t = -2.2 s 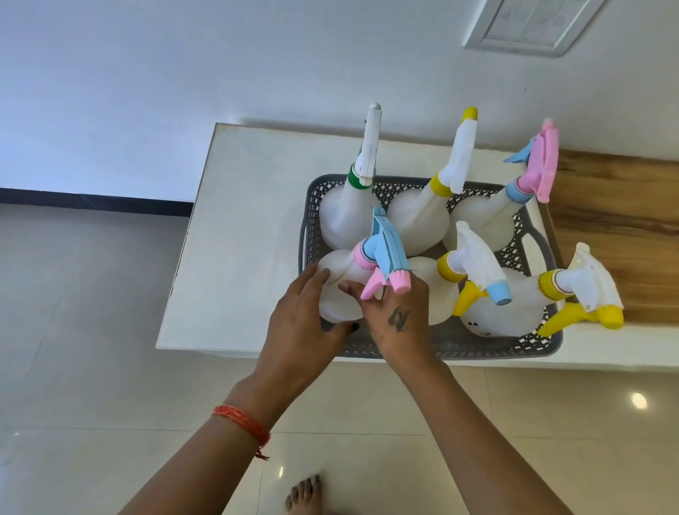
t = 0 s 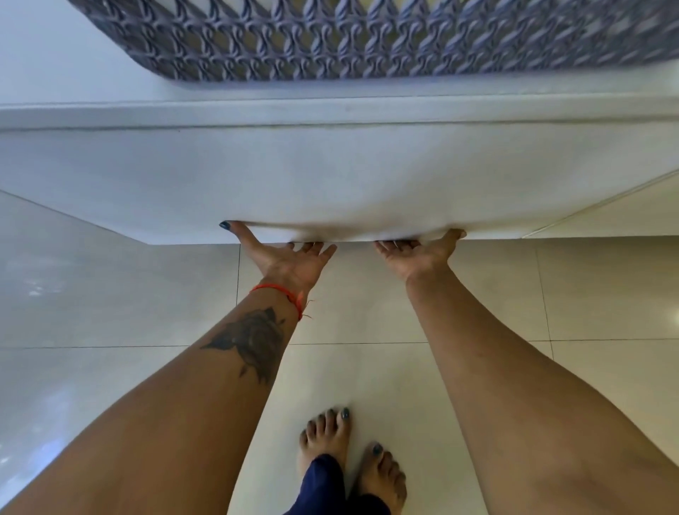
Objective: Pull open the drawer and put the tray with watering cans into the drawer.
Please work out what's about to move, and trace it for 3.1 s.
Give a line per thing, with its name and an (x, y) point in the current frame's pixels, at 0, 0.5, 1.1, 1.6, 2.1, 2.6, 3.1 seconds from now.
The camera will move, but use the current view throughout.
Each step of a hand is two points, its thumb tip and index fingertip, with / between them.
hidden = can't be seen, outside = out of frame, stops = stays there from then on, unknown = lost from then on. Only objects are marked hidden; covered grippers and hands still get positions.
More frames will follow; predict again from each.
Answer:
white drawer: (339, 181) (338, 208) (335, 245) (336, 330) (336, 348) (321, 470) (325, 468)

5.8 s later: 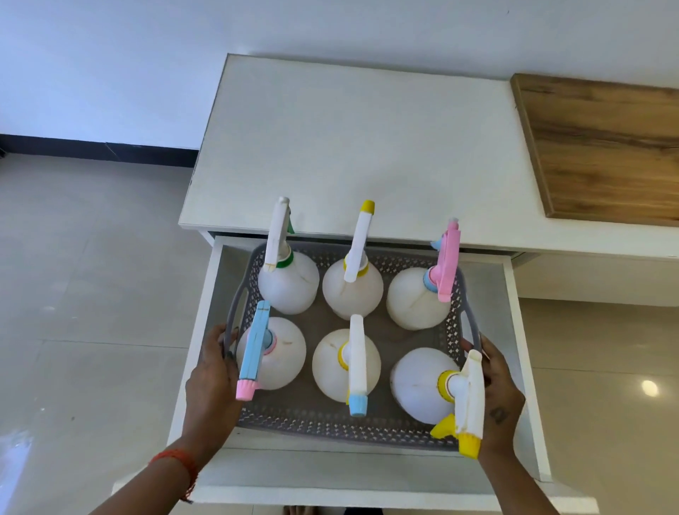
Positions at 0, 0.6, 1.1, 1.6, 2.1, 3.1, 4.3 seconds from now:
white drawer: (361, 393) (361, 393) (361, 393) (361, 393) (361, 393) (357, 336) (363, 255)
spray bottle with blue head and pink nozzle: (267, 351) (281, 352) (290, 359) (293, 361) (295, 363) (295, 363) hidden
left hand: (244, 369)/(225, 327) (271, 354)/(247, 336) (267, 355)/(257, 344) (279, 365)/(261, 345) (267, 361)/(259, 338) (345, 427)/(334, 373) (354, 236)/(335, 193)
right hand: (470, 361)/(475, 336) (439, 362)/(438, 347) (428, 349)/(426, 346) (425, 351)/(424, 347) (468, 384)/(483, 359) (358, 413)/(372, 371) (361, 234)/(382, 195)

